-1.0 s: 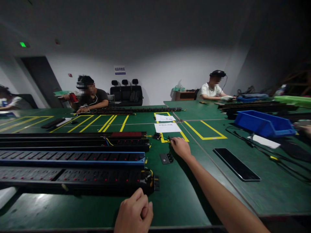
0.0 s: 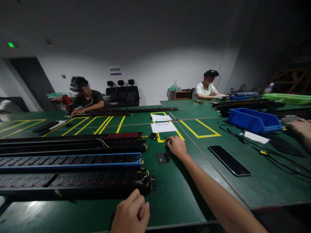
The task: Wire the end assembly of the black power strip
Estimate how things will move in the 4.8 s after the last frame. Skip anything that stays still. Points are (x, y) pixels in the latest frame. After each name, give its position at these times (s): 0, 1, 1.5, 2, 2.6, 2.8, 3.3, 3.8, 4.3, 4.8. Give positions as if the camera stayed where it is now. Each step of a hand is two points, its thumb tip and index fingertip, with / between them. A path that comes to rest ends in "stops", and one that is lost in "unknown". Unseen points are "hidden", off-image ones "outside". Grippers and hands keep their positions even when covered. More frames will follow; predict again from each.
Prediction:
right hand: (169, 141)/(169, 140) (170, 140)/(169, 140) (172, 140)/(169, 138) (169, 140)/(170, 142) (175, 135)/(171, 139) (178, 133)/(173, 138) (178, 133)/(174, 139) (177, 134)/(173, 140) (175, 135)/(173, 141) (174, 142)/(178, 148)

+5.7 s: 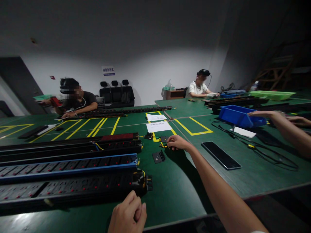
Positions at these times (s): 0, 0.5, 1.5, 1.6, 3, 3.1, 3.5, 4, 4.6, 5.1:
right hand: (168, 145)/(167, 144) (166, 138)/(168, 143) (165, 139)/(167, 144) (165, 139)/(167, 144) (167, 140)/(164, 139) (164, 140)/(161, 139) (145, 147)/(148, 148) (144, 146)/(146, 149) (143, 148)/(144, 148) (142, 150)/(144, 150)

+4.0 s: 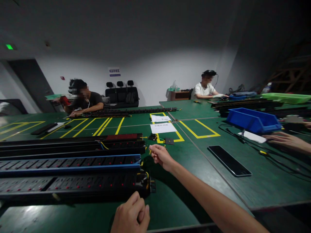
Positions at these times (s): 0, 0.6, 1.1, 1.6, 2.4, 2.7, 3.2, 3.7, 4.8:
right hand: (148, 146)/(150, 150) (147, 149)/(148, 148) (146, 151)/(148, 151) (145, 153)/(147, 151) (145, 153)/(148, 155) stops

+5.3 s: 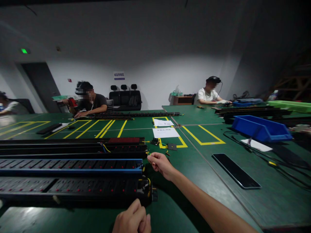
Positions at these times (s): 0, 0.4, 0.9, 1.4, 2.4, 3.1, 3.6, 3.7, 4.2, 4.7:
yellow-green power strip ground wire: (148, 154) (148, 154) (148, 154) (147, 153) (141, 156) stops
right hand: (147, 156)/(151, 161) (147, 156)/(152, 160) (147, 156)/(152, 160) (147, 157)/(148, 160) (141, 162)/(142, 163) (142, 163)/(143, 164) (144, 162)/(145, 165) (144, 162)/(144, 164) (143, 161)/(144, 168) (143, 159)/(143, 167)

